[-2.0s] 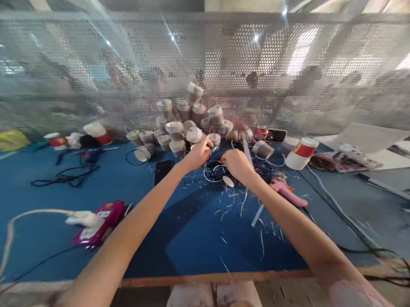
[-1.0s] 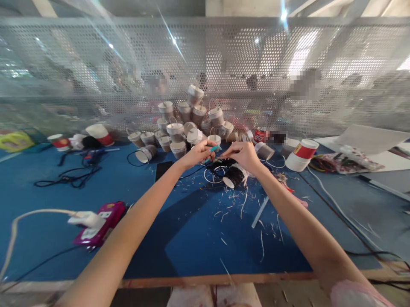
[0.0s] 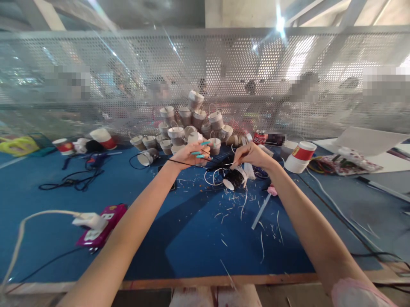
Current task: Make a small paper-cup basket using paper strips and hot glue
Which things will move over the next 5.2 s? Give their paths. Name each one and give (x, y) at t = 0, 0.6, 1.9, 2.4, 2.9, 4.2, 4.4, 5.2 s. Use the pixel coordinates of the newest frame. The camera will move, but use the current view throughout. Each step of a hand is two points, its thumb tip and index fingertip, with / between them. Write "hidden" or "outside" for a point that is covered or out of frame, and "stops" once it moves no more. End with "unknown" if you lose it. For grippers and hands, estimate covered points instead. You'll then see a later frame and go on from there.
black paper cord with thin white strip: (205, 167) (208, 163) (217, 148) (226, 129) (218, 149) (208, 155) (206, 168) (205, 157)
left hand: (206, 146)/(211, 145) (197, 156)/(212, 149) (208, 151)/(212, 145) (216, 162)/(226, 159) (211, 154)/(212, 156) (202, 148)/(204, 152) (205, 147)/(208, 149) (200, 146)/(204, 148)
right hand: (236, 164)/(236, 164) (245, 159)/(244, 161) (237, 148)/(240, 147) (245, 135)/(248, 139) (253, 141)/(249, 147) (269, 136)/(261, 143) (250, 150)/(252, 153) (262, 140)/(259, 145)

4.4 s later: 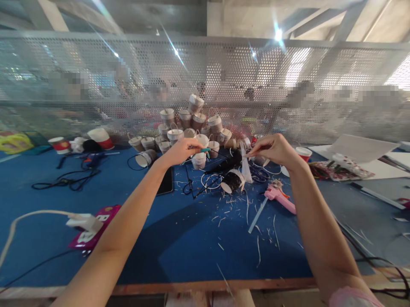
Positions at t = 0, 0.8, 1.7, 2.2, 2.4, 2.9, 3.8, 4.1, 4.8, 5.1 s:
black paper cord with thin white strip: (205, 171) (205, 160) (189, 182) (207, 128) (217, 128) (220, 154) (203, 164) (203, 180) (194, 181) (194, 183)
left hand: (204, 150)/(207, 152) (199, 149)/(203, 151) (206, 147)/(208, 147) (215, 161)/(219, 163) (218, 163)/(222, 165) (216, 162)/(220, 162) (204, 150)/(211, 151) (203, 147)/(208, 147) (204, 139)/(208, 138) (208, 147)/(212, 146)
right hand: (248, 154)/(250, 157) (260, 144)/(257, 149) (220, 175)/(221, 173) (231, 147)/(235, 147) (236, 141)/(240, 142) (257, 142)/(253, 148) (260, 155)/(264, 155) (246, 165)/(248, 162) (223, 182)/(223, 179) (220, 185)/(221, 181)

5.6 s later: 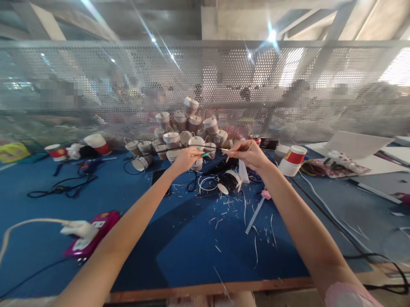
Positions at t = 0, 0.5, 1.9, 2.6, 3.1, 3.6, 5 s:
black paper cord with thin white strip: (205, 151) (217, 149) (199, 189) (218, 147) (215, 159) (205, 151) (206, 156)
left hand: (203, 155)/(206, 156) (206, 162)/(211, 163) (209, 157)/(214, 156) (218, 173)/(222, 175) (211, 165)/(216, 167) (195, 167)/(204, 152) (209, 155)/(207, 153)
right hand: (230, 154)/(233, 152) (243, 140)/(245, 142) (219, 179)/(222, 177) (234, 142)/(236, 146) (244, 146)/(242, 152) (252, 137)/(248, 145) (227, 149)/(225, 159)

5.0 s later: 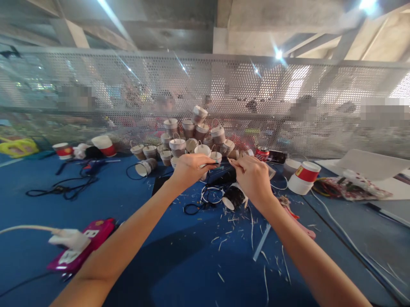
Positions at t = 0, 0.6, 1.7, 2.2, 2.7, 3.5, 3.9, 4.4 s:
black paper cord with thin white strip: (215, 166) (215, 169) (204, 183) (199, 183) (205, 193) (202, 185) (203, 185) (198, 184)
large blue-handled scissors: hidden hidden (267, 191) (267, 191) (266, 184) (272, 179) (256, 165) (227, 177)
left hand: (218, 166)/(216, 164) (219, 168)/(218, 163) (212, 164)/(210, 166) (213, 167)/(217, 153) (210, 177)/(219, 168) (207, 163)/(209, 151) (206, 162)/(208, 148) (201, 159)/(204, 138)

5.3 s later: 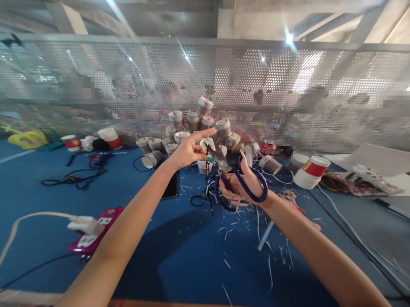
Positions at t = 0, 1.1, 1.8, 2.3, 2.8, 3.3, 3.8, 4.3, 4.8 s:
black paper cord with thin white strip: (209, 180) (209, 180) (201, 171) (199, 171) (197, 171) (201, 174) stops
large blue-handled scissors: (229, 171) (237, 171) (236, 170) (246, 165) (257, 164) (251, 168) (250, 169) (246, 170) (243, 171)
left hand: (210, 159)/(216, 130) (217, 154)/(214, 152) (209, 140)/(205, 143) (207, 143)/(202, 139) (205, 146)/(200, 139) (210, 152)/(208, 140) (210, 151)/(210, 141) (211, 153)/(213, 142) (214, 155)/(215, 142)
right hand: (244, 154)/(227, 190) (244, 152)/(230, 185) (241, 153)/(228, 184) (249, 147)/(247, 176) (260, 144)/(264, 179) (259, 147)/(258, 185) (260, 146)/(258, 186) (256, 150)/(247, 190) (252, 152)/(242, 191)

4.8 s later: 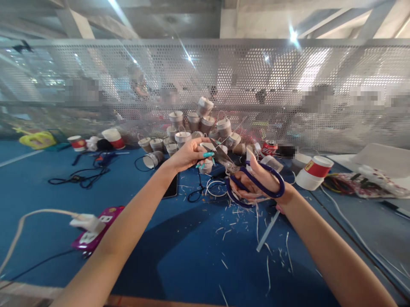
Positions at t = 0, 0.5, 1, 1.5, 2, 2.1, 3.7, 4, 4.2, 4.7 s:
black paper cord with thin white strip: (201, 175) (201, 176) (200, 176) (200, 176) (200, 177) (200, 177) (229, 155) (228, 152) (224, 151) (230, 156)
large blue-handled scissors: (239, 171) (239, 173) (239, 173) (240, 174) (245, 161) (249, 158) hidden hidden hidden (380, 146)
left hand: (211, 155)/(214, 142) (212, 157)/(209, 157) (215, 159)/(208, 161) (215, 158)/(208, 161) (212, 158)/(212, 155) (213, 158)/(214, 153) (175, 163)/(177, 162) (169, 152)/(168, 152) (161, 146)/(157, 145) (160, 156)/(155, 155)
right hand: (249, 152)/(239, 191) (254, 158)/(237, 192) (256, 159)/(241, 193) (254, 163)/(240, 192) (263, 146)/(246, 177) (264, 143)/(248, 172) unknown

